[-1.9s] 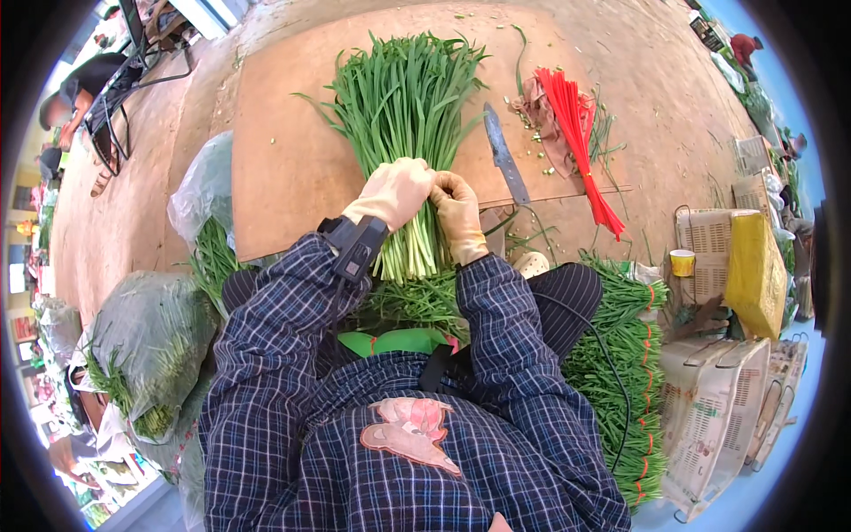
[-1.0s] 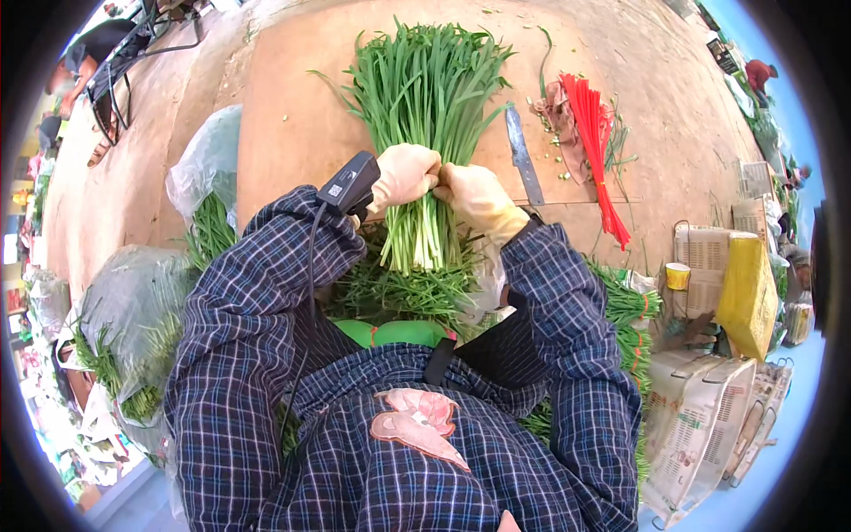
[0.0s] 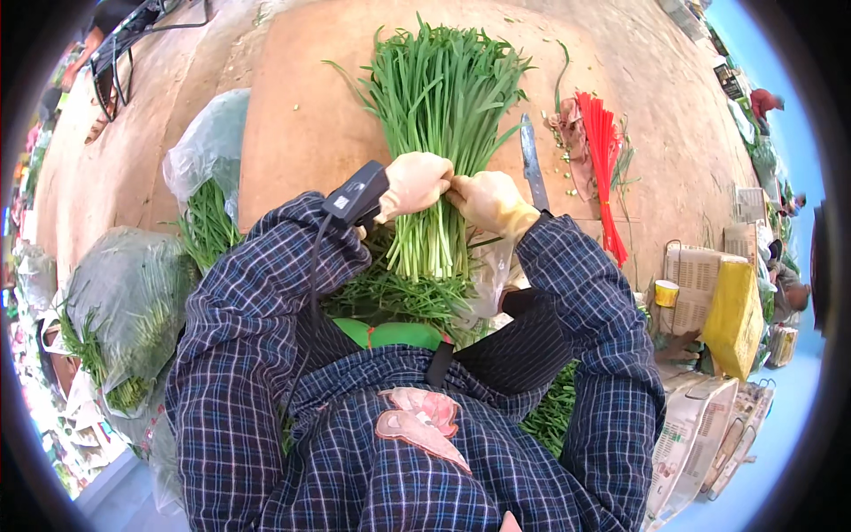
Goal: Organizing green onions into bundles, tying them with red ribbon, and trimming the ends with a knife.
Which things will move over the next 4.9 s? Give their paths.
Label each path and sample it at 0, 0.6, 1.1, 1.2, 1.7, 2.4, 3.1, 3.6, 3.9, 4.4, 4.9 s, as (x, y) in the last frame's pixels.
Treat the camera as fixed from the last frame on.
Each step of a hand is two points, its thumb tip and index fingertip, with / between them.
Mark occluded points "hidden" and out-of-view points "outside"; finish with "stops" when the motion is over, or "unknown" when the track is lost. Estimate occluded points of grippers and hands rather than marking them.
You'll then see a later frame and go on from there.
green onion bundle tied with red ribbon: (436, 138) (446, 137) (430, 128) (439, 125) (443, 122) (435, 114) (358, 18) (302, 216) (264, 124) (319, 19) (453, 37)
left hand: (442, 184)/(440, 177) (465, 207)/(452, 194) (540, 207)/(527, 188) (534, 217)/(527, 198) (489, 181)/(534, 125) (483, 180)/(528, 117) (441, 84)/(350, 40) (298, 254)/(389, 184) (322, 228)/(357, 164) (374, 123)/(378, 85) (410, 138)/(404, 96)
right hand: (450, 195)/(460, 193) (476, 179)/(479, 188) (523, 155)/(534, 160) (530, 155)/(537, 159) (533, 156)/(541, 158) (529, 154)/(532, 164) outside (386, 209)/(399, 203) (413, 185)/(419, 197) (386, 163)/(407, 62) (396, 136)/(408, 106)

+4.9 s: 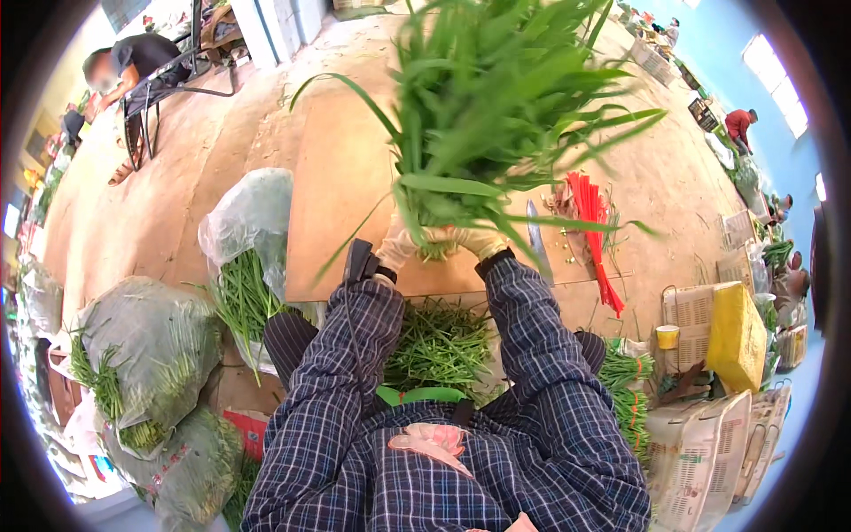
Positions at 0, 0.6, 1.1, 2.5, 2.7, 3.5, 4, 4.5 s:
green onion bundle tied with red ribbon: (472, 140) (382, 196) (377, 205) (369, 222) (373, 219) (378, 216) (380, 216) (387, 202)
kitchen knife: (539, 242) (539, 242) (539, 242) (518, 260) (509, 264) (497, 245) (488, 247) (523, 204)
left hand: (446, 225)/(435, 189) (400, 227)/(403, 213) (427, 229)/(392, 221) (461, 258)/(461, 224) (461, 255)/(462, 223) (460, 255)/(462, 223) (455, 262)/(465, 232) (437, 195)/(443, 152)
right hand: (430, 223)/(434, 197) (433, 250)/(438, 216) (467, 232)/(464, 211) (494, 292)/(497, 289) (483, 294)/(486, 292) (473, 267)/(473, 269) (474, 271)/(474, 273) (527, 218)/(526, 220)

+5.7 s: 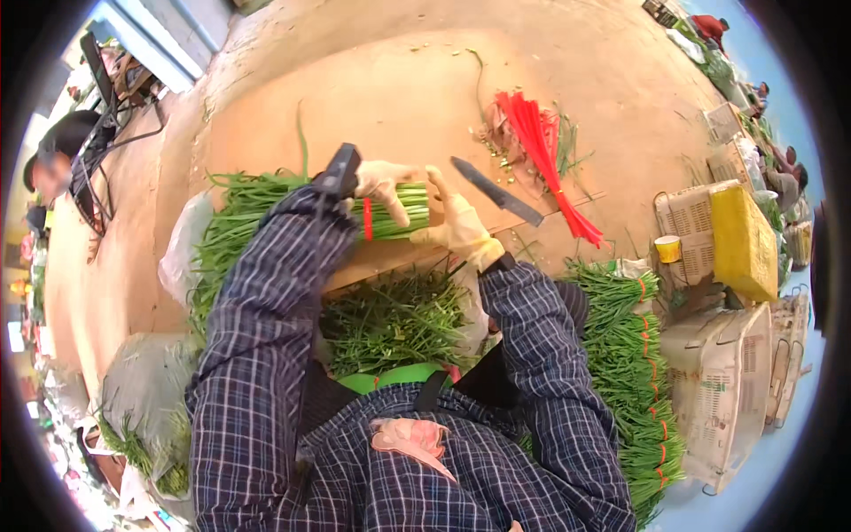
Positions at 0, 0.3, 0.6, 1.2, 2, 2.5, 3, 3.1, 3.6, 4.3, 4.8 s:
green onion bundle tied with red ribbon: (299, 213) (300, 236) (293, 223) (287, 168) (283, 175) (283, 175) (288, 174) (287, 174) (279, 173) (326, 56) (283, 176)
left hand: (401, 226)/(417, 185) (328, 270)/(340, 179) (333, 255)/(331, 162) (320, 169)/(344, 129) (352, 181)/(350, 135) (356, 180)/(356, 132) (363, 181)/(358, 133) (362, 177)/(357, 139) (361, 178)/(363, 138) (310, 29)/(294, 28) (245, 233)/(309, 140)
right hand: (414, 238)/(434, 171) (401, 244)/(412, 173) (395, 209)/(412, 166) (387, 151)/(393, 137) (358, 149)/(365, 136) (368, 139)/(373, 138) (364, 139)/(382, 139) (364, 139)/(381, 137) (346, 155)/(348, 158) (284, 16)/(294, 12) (343, 196)/(357, 184)

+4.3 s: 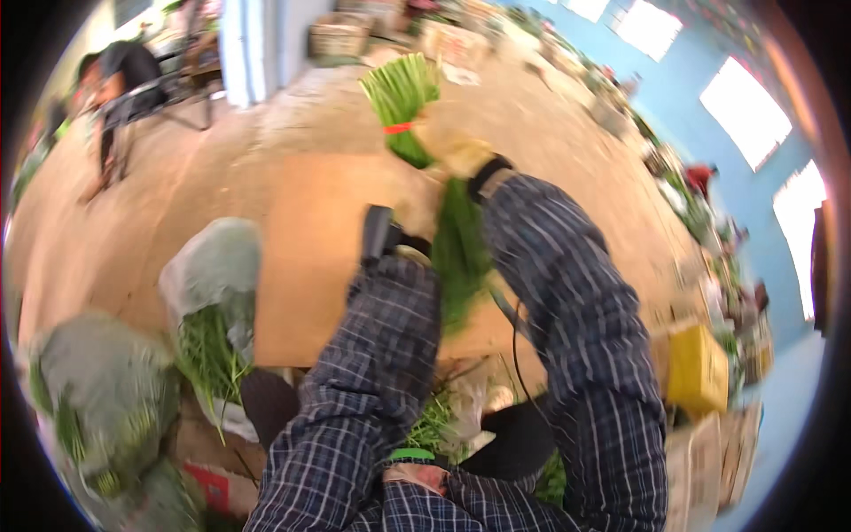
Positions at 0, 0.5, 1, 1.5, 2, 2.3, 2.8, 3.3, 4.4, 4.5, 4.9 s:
green onion bundle tied with red ribbon: (439, 186) (401, 284) (307, 289) (105, 442) outside outside outside stops
loose bunch of green onions: (210, 352) (210, 352) (210, 352) (210, 352) (210, 352) (210, 352) (210, 352) (214, 370) (206, 366) stops
left hand: (449, 165)/(430, 151) (372, 311)/(432, 259) (341, 331)/(359, 290) (120, 464)/(97, 413) outside outside (221, 413)/(211, 410) (270, 402)/(245, 401) (213, 380)/(213, 380) (213, 380)/(216, 380) (211, 378)/(220, 380)
right hand: (423, 133)/(428, 133) (476, 316)/(476, 309) (444, 375)/(447, 302) (214, 478)/(193, 415) outside/(239, 525) (267, 507)/(231, 473) (247, 386)/(244, 375) (278, 393)/(282, 384) (285, 405)/(285, 404) (297, 405)/(298, 404) (281, 403)/(287, 395)

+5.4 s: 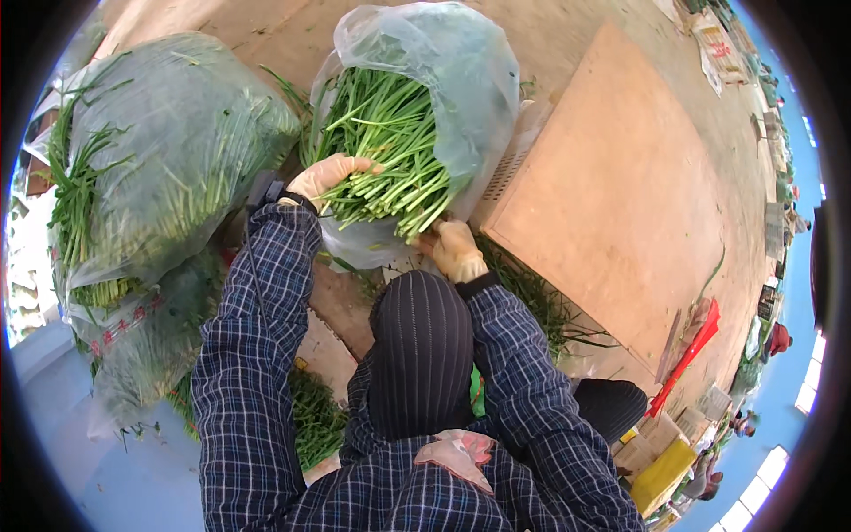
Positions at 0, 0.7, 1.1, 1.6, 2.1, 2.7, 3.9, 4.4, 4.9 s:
loose bunch of green onions: (383, 149) (382, 146) (369, 150) (621, 170) (647, 230) (635, 243) stops
single green onion stalk: hidden hidden hidden (410, 314) (489, 242) (542, 222) (474, 253) stops
left hand: (376, 166)/(380, 172) (408, 193)/(406, 175) (362, 204)/(363, 204) (672, 436)/(626, 338) (638, 311)/(608, 267) (621, 308)/(606, 256) (517, 334)/(507, 316) stops
right hand: (430, 217)/(418, 214) (418, 171)/(396, 183) (366, 174)/(340, 200) (711, 318)/(627, 305) (648, 287)/(633, 274) (632, 380)/(631, 358) (537, 274)/(550, 274) (527, 273)/(541, 269) (521, 274)/(533, 266)

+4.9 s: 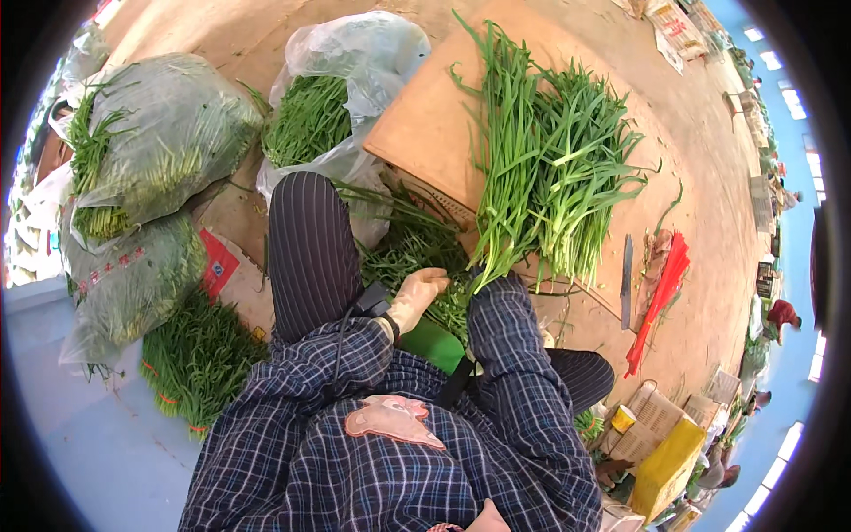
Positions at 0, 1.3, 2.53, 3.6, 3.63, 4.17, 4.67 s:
single green onion stalk: (392, 205) (474, 128) (475, 152) stops
clear plastic sheet with onion scraps: (423, 263) (453, 279) (461, 284) (484, 374) stops
cream clog shoe: hidden hidden hidden hidden hidden (323, 189) (347, 186)
left hand: (445, 283)/(443, 272) (455, 149)/(436, 125) (326, 189)/(320, 196) (362, 226)/(359, 180) (334, 212)/(328, 167) (322, 257)/(317, 225) (336, 216)/(328, 199)
right hand: (457, 237)/(471, 231) (537, 305)/(551, 307) (564, 345)/(565, 341) (564, 292)/(579, 282) (564, 290)/(576, 281) (515, 294)/(515, 263) (370, 359)/(337, 348)

